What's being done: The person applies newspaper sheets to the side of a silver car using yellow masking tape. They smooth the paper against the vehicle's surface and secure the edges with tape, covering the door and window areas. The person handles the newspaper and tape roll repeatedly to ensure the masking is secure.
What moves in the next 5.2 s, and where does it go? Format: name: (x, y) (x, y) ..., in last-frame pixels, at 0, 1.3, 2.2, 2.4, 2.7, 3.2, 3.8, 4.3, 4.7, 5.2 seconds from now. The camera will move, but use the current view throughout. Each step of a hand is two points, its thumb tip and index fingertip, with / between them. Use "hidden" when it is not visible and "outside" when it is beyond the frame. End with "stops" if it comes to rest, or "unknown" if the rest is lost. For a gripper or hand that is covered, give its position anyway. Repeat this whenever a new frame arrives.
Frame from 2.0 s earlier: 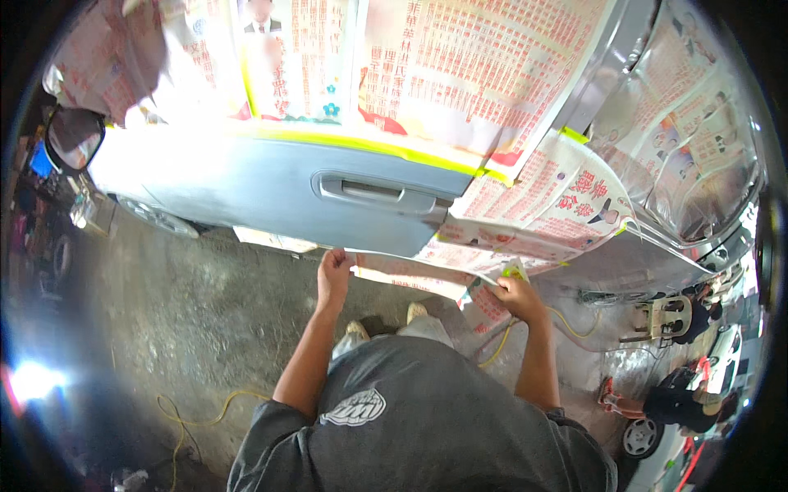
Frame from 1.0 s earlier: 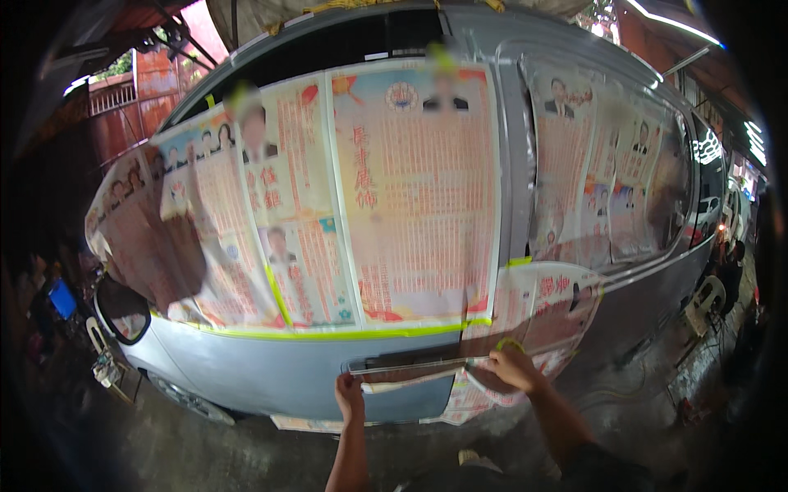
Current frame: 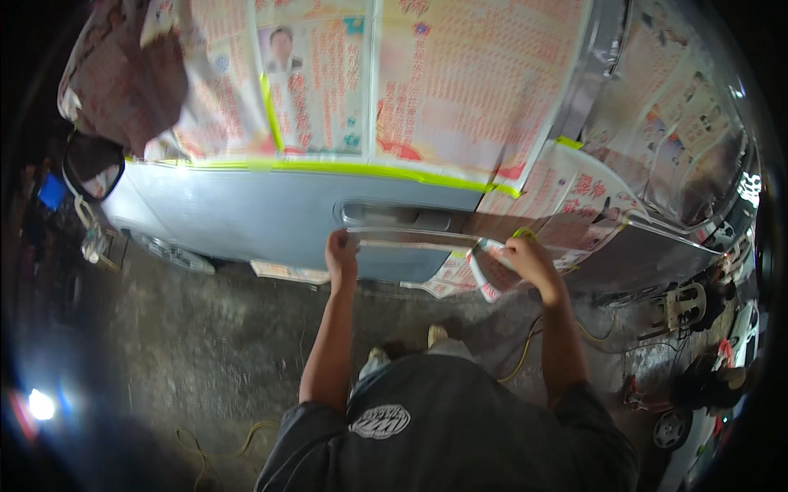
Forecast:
newspaper sheet with red print: (431, 244) (443, 246) (404, 288) (447, 258) (521, 184) (553, 93) (565, 82) stops
yellow masking tape roll: (523, 236) (521, 240) (475, 287) (492, 287) (521, 277) (545, 228) (572, 235) (643, 20) stops
left hand: (354, 234)/(351, 232) (341, 228)/(339, 228) (369, 249)/(381, 235) (461, 182)/(471, 166) (590, 85)/(583, 68) outside (605, 0)/outside outside (615, 9)/outside (615, 7)/(612, 0)
right hand: (505, 250)/(511, 252) (503, 253)/(506, 252) (462, 311)/(462, 306) (476, 314)/(478, 310) (502, 297)/(503, 289) (533, 222)/(523, 225) (563, 227)/(567, 223) (634, 35)/(639, 15) (633, 38)/(632, 27) (633, 37)/(630, 25)

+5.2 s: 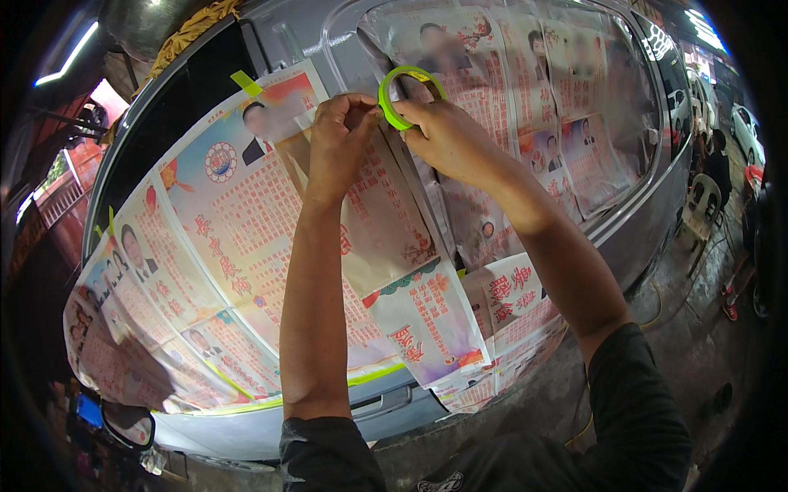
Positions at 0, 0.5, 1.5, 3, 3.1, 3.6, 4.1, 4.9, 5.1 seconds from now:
newspaper sheet with red print: (388, 258) (389, 260) (360, 340) (398, 276) (399, 274) (393, 279) (386, 272) (387, 275) (400, 275)
yellow masking tape roll: (411, 98) (409, 104) (372, 212) (433, 223) (436, 222) (436, 207) (500, 336) (498, 370) (503, 373)
left hand: (376, 113)/(371, 106) (373, 118)/(366, 112) (365, 110)/(358, 108) (366, 86)/(362, 81) (358, 82)/(353, 77) (396, 197)/(406, 167) (405, 194)/(406, 166) (481, 372)/(481, 366) (472, 362)/(473, 352)
right hand: (409, 131)/(400, 118) (409, 133)/(409, 124) (364, 280)/(347, 214) (418, 187)/(404, 181) (418, 189)/(404, 183) (430, 222)/(443, 184) (490, 352)/(499, 318) (506, 368)/(498, 369) (507, 371)/(499, 369)

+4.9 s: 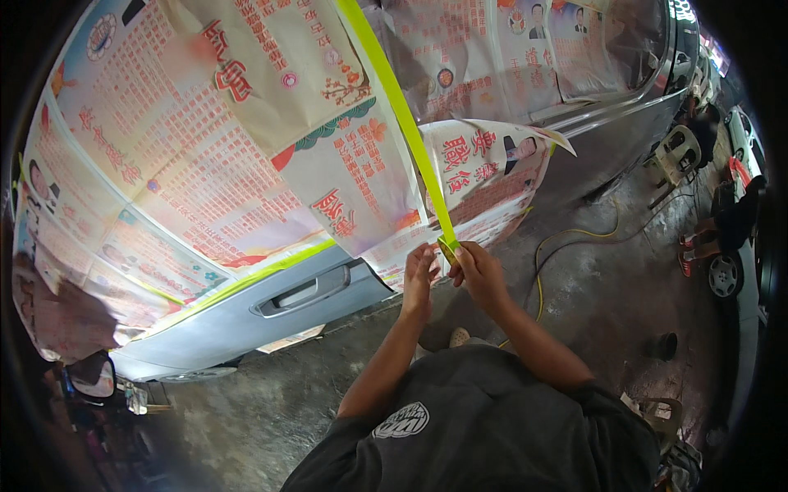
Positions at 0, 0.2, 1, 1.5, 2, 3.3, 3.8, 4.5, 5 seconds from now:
newspaper sheet with red print: (318, 133) (334, 133) (328, 132) (328, 137) (308, 127) (318, 138) (346, 139) (413, 319) (431, 334)
yellow masking tape roll: (449, 252) (455, 256) (445, 262) (450, 263) (450, 248) (488, 259) (519, 270) (603, 218) (528, 156)
left hand: (429, 252)/(429, 244) (419, 238)/(421, 227) (433, 247)/(443, 249) (441, 254)/(445, 253) (441, 253)/(444, 251) (408, 127)/(403, 113) (428, 135)/(423, 119) (463, 280)/(460, 246) (391, 333)/(380, 320)
right hand: (459, 251)/(450, 251) (461, 255)/(451, 251) (449, 250)/(449, 269) (450, 250)/(451, 271) (446, 256)/(445, 257) (478, 284)/(479, 282) (512, 307)/(514, 302) (597, 240)/(591, 230) (524, 184)/(525, 183)

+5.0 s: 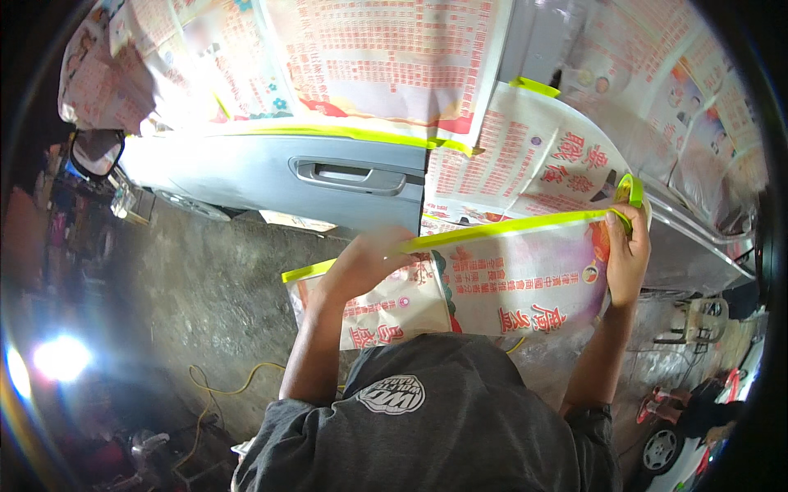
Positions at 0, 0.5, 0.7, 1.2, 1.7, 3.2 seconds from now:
newspaper sheet with red print: (449, 285) (355, 189) (329, 174) (323, 169) (320, 173) (316, 172)
yellow masking tape roll: (628, 197) (353, 24) (289, 33) (280, 38) (269, 45) (250, 52)
left hand: (414, 260)/(410, 242) (334, 204)/(336, 203) (315, 184)/(321, 186) (321, 178)/(327, 181) (320, 175)/(329, 176) (325, 177)/(335, 191)
right hand: (611, 216)/(612, 216) (362, 67)/(337, 60) (302, 70)/(283, 66) (297, 68)/(274, 67) (291, 69)/(267, 71) (271, 74)/(251, 74)

